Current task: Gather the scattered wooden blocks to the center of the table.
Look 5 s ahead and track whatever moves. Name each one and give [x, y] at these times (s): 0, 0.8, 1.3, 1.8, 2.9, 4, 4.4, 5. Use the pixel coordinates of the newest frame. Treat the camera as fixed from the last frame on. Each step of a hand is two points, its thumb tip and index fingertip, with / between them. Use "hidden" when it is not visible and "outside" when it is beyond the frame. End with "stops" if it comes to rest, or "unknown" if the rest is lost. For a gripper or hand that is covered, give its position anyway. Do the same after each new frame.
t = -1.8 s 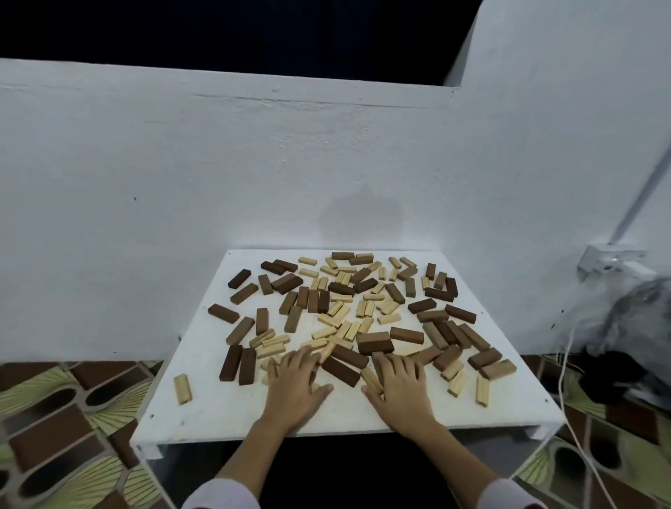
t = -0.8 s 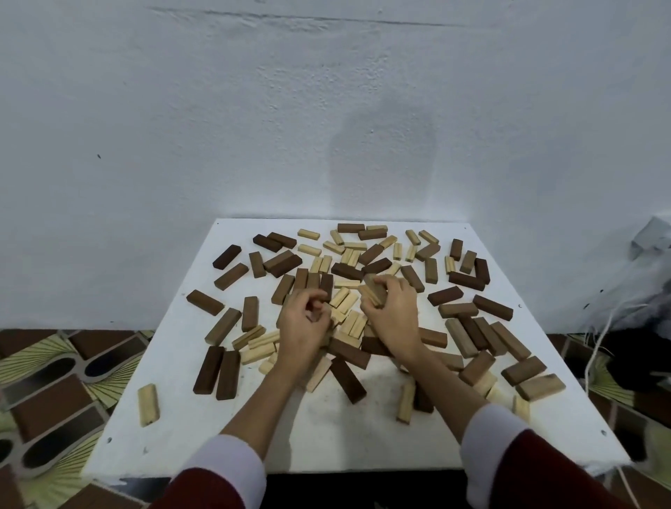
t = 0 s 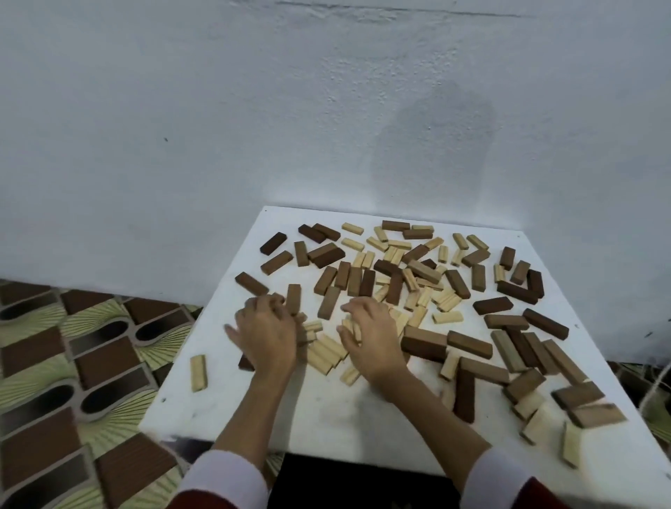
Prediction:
pair of dark wooden blocks: [246, 362] [273, 349] [274, 339] [388, 271] hidden hidden hidden hidden
handful of light wooden blocks: [328, 352] [323, 356] [332, 346] [419, 265] hidden hidden hidden hidden
handful of brown wooden blocks: [269, 309] [269, 309] [269, 309] [269, 309] [276, 300] [288, 305] [331, 278] [330, 275]
handful of light wooden blocks: [308, 331] [308, 331] [308, 331] [308, 331] [302, 331] [306, 342] [386, 285] hidden
left hand: [276, 305]/[273, 302] [289, 350]/[261, 331] [294, 339]/[266, 320] [396, 276]/[375, 251] [291, 306]/[275, 287] [297, 312]/[282, 305] [341, 286]/[325, 280] [339, 268]/[326, 261]
right hand: [338, 321]/[340, 306] [313, 369]/[340, 357] [319, 360]/[343, 334] [407, 265]/[432, 259] [301, 344]/[295, 301] [306, 353]/[306, 327] [376, 298]/[387, 284] [397, 287]/[408, 274]

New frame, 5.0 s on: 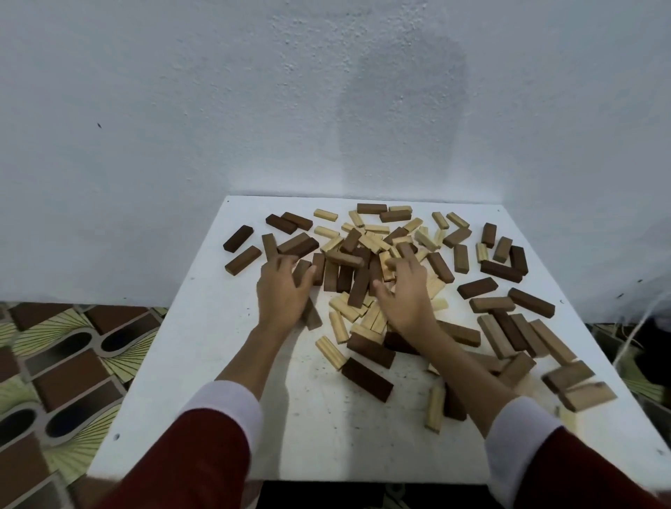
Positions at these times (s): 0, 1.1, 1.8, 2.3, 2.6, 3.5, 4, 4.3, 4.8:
pair of dark wooden blocks: [368, 367] [354, 363] [358, 366] [369, 337] [389, 256] hidden hidden hidden hidden
handful of brown wooden blocks: hidden [458, 339] [458, 339] [458, 339] [459, 338] [460, 338] [459, 344] [462, 352] [457, 349]
handful of dark and light wooden blocks: hidden [416, 340] [416, 340] [416, 340] [416, 340] [426, 342] [416, 338] [429, 334] [426, 335]
left hand: [310, 262]/[296, 255] [325, 332]/[327, 316] [340, 351]/[327, 330] [340, 337]/[335, 316] [361, 276]/[356, 258] [425, 353]/[434, 325] [428, 343]/[410, 318] [447, 327]/[413, 308] [430, 329]/[418, 313]
right hand: [375, 279]/[386, 263] [334, 372]/[355, 328] [338, 373]/[364, 326] [350, 350]/[371, 306] [368, 261]/[397, 236] [454, 354]/[446, 325] [447, 344]/[451, 315] [440, 374]/[449, 327] [435, 359]/[453, 329]

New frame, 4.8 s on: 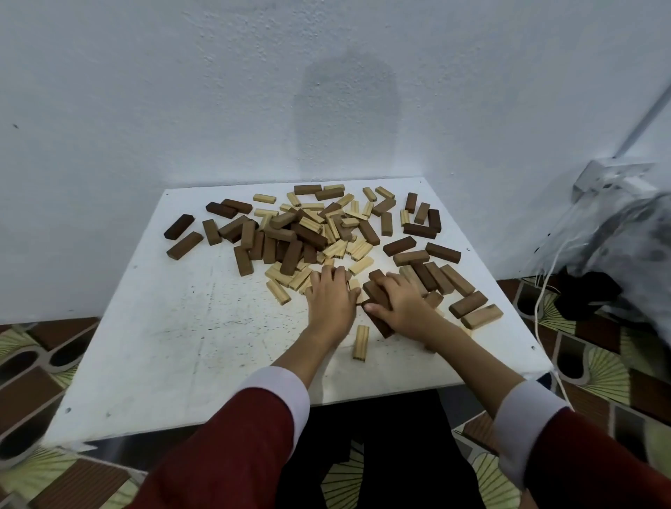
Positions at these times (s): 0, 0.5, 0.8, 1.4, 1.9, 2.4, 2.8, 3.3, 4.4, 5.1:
handful of brown wooden blocks: [376, 293] [374, 292] [381, 278] [379, 285] [375, 288] [373, 288] [365, 288] [338, 230] hidden hidden
handful of dark and light wooden blocks: [354, 288] [351, 291] [349, 294] [350, 299] [342, 294] [333, 306] [328, 311] [290, 228] hidden hidden
left hand: [356, 281]/[347, 270] [355, 292]/[345, 274] [355, 300]/[344, 280] [355, 308]/[341, 292] [357, 313]/[354, 288] [349, 320]/[332, 278] [342, 325]/[320, 280] [305, 233]/[274, 212] [377, 325]/[367, 304] [337, 298]/[347, 287]
right hand: [360, 304]/[377, 280] [362, 305]/[377, 291] [365, 295]/[383, 275] [367, 273]/[381, 263] [363, 275]/[376, 267] [361, 275]/[373, 267] [353, 275]/[364, 269] [327, 231]/[339, 223] [440, 289]/[445, 275] [358, 311]/[373, 292]

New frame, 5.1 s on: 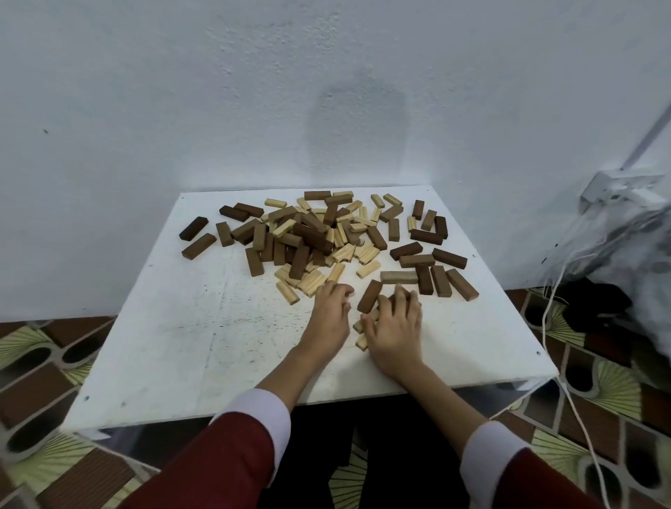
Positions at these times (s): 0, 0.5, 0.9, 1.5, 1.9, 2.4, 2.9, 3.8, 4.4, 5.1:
handful of mostly light wooden blocks: [366, 310] [361, 316] [354, 315] [348, 314] [331, 263] [299, 210] hidden hidden hidden hidden
handful of brown wooden blocks: hidden [389, 309] [402, 313] [386, 315] [366, 268] [321, 209] hidden hidden hidden hidden
handful of tan and brown wooden blocks: [398, 277] [398, 277] [398, 277] [398, 277] [398, 277] [398, 277] [398, 277] [405, 266] [397, 277] [321, 217]
handful of dark wooden blocks: [434, 280] [434, 280] [434, 280] [434, 280] [434, 280] [434, 280] [434, 280] [429, 277] [423, 278] [364, 224]
left hand: [344, 300]/[354, 289] [378, 326]/[365, 286] [378, 326]/[350, 302] [359, 324]/[346, 293] [346, 269]/[324, 240] [307, 205]/[301, 201] [379, 243]/[387, 227] [408, 277]/[397, 260] [401, 295]/[391, 256] [339, 230]/[312, 202]
right hand: [365, 312]/[379, 295] [406, 318]/[384, 293] [388, 317]/[410, 294] [369, 329]/[393, 300] [344, 271]/[367, 266] [310, 207]/[323, 209] [428, 242]/[424, 238] [412, 280]/[439, 262] [415, 288]/[436, 266] [352, 226]/[373, 221]

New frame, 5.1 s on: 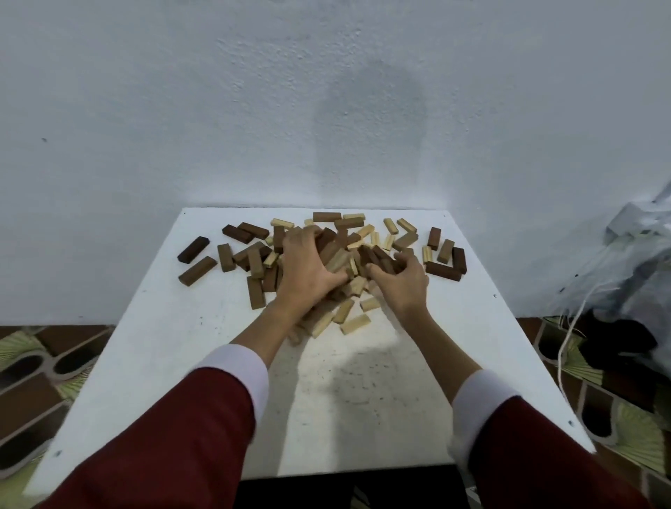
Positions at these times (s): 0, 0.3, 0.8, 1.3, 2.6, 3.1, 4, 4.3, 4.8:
handful of tan and brown wooden blocks: [332, 252] [308, 251] hidden hidden hidden hidden hidden hidden hidden
handful of dark wooden blocks: [379, 260] [336, 248] hidden hidden hidden hidden hidden hidden hidden
handful of dark and light wooden blocks: [445, 260] [445, 260] [445, 260] [430, 253] [400, 226] [307, 253] hidden hidden hidden
pair of brown wooden blocks: [399, 267] [399, 267] [399, 267] [410, 263] [359, 216] hidden hidden hidden hidden
pair of dark wooden blocks: [245, 232] [245, 232] [245, 232] [245, 232] [245, 232] [245, 232] [234, 230] [265, 228] [266, 237]
left hand: [351, 267]/[323, 234] [317, 255]/[306, 235] [357, 224]/[354, 209] [391, 269]/[416, 249] [368, 231]/[357, 211] [289, 251]/[278, 243] [283, 222]/[275, 218] [285, 230]/[293, 227] [219, 242]/[213, 238]
right hand: [366, 264]/[388, 256] [316, 247]/[336, 242] [399, 243]/[400, 237] [423, 252]/[439, 239] [390, 222]/[393, 225] [305, 258]/[312, 237] [383, 225]/[388, 221] [365, 238]/[367, 232] [321, 215]/[324, 214]

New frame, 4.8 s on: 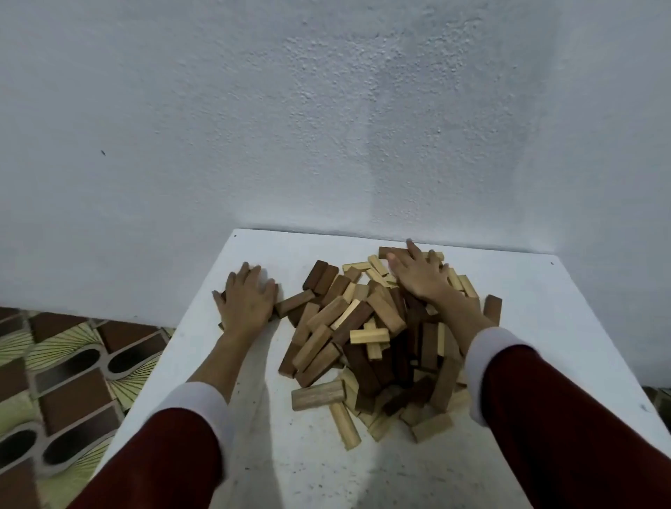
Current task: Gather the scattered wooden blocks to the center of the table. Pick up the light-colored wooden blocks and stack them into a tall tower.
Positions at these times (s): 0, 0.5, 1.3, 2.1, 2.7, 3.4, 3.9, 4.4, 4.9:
brown wooden block: [391, 253] [398, 272] [401, 286] stops
light wooden block: [345, 425] [345, 425] [349, 438] [355, 467] [376, 498] outside outside outside outside
pair of light wooden blocks: hidden hidden [382, 421] [378, 472] [402, 500] outside outside outside outside
left hand: [267, 279]/[260, 270] [294, 279]/[303, 289] [339, 432]/[350, 427] [344, 464]/[354, 466] outside/[396, 443] outside/[397, 445] outside/[396, 440] outside/[398, 441] [334, 443]/[346, 419]
right hand: [390, 255]/[391, 250] [415, 268]/[417, 262] [423, 458]/[427, 458] [388, 505]/[370, 485] outside/[403, 441] outside/[403, 447] outside/[405, 445] outside/[404, 449] [405, 480]/[400, 447]

